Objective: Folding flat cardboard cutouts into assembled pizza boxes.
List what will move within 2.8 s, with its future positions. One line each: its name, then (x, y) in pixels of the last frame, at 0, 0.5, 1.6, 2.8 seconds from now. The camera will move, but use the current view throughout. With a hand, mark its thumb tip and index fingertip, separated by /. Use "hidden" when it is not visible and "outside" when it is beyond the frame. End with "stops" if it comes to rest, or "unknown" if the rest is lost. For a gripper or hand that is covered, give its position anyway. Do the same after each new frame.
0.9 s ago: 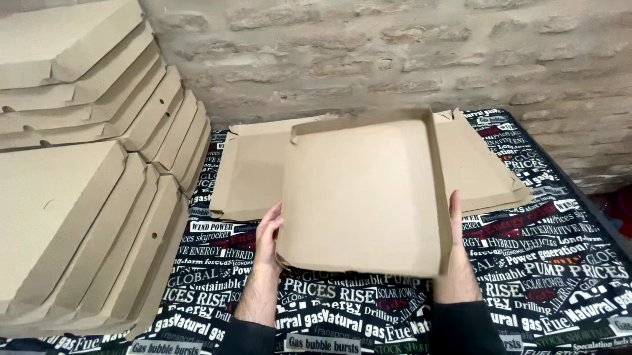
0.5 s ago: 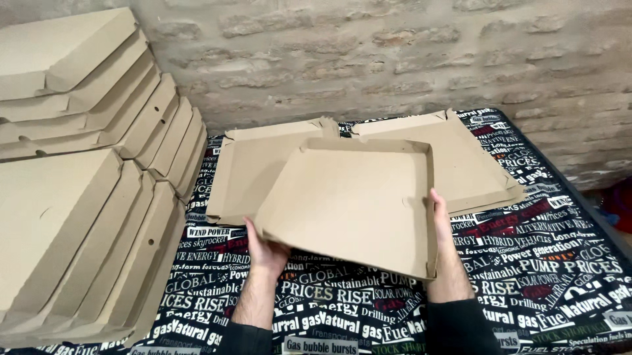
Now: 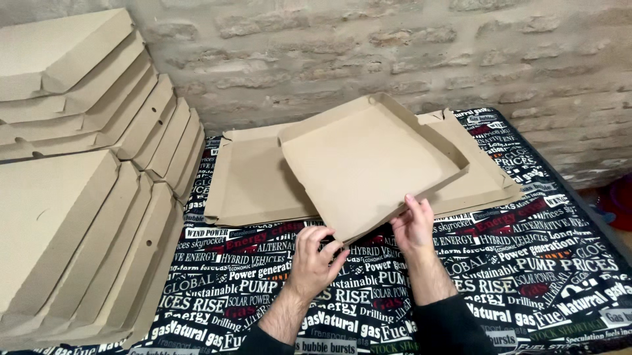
folded cardboard pizza box tray: (370, 166) (367, 166) (346, 208) (368, 163)
left hand: (349, 252)/(338, 241) (337, 244)/(332, 242) (258, 212)/(284, 209) (340, 247)/(336, 246)
right hand: (407, 195)/(411, 200) (403, 197)/(406, 198) (415, 197)/(403, 204) (394, 196)/(398, 196)

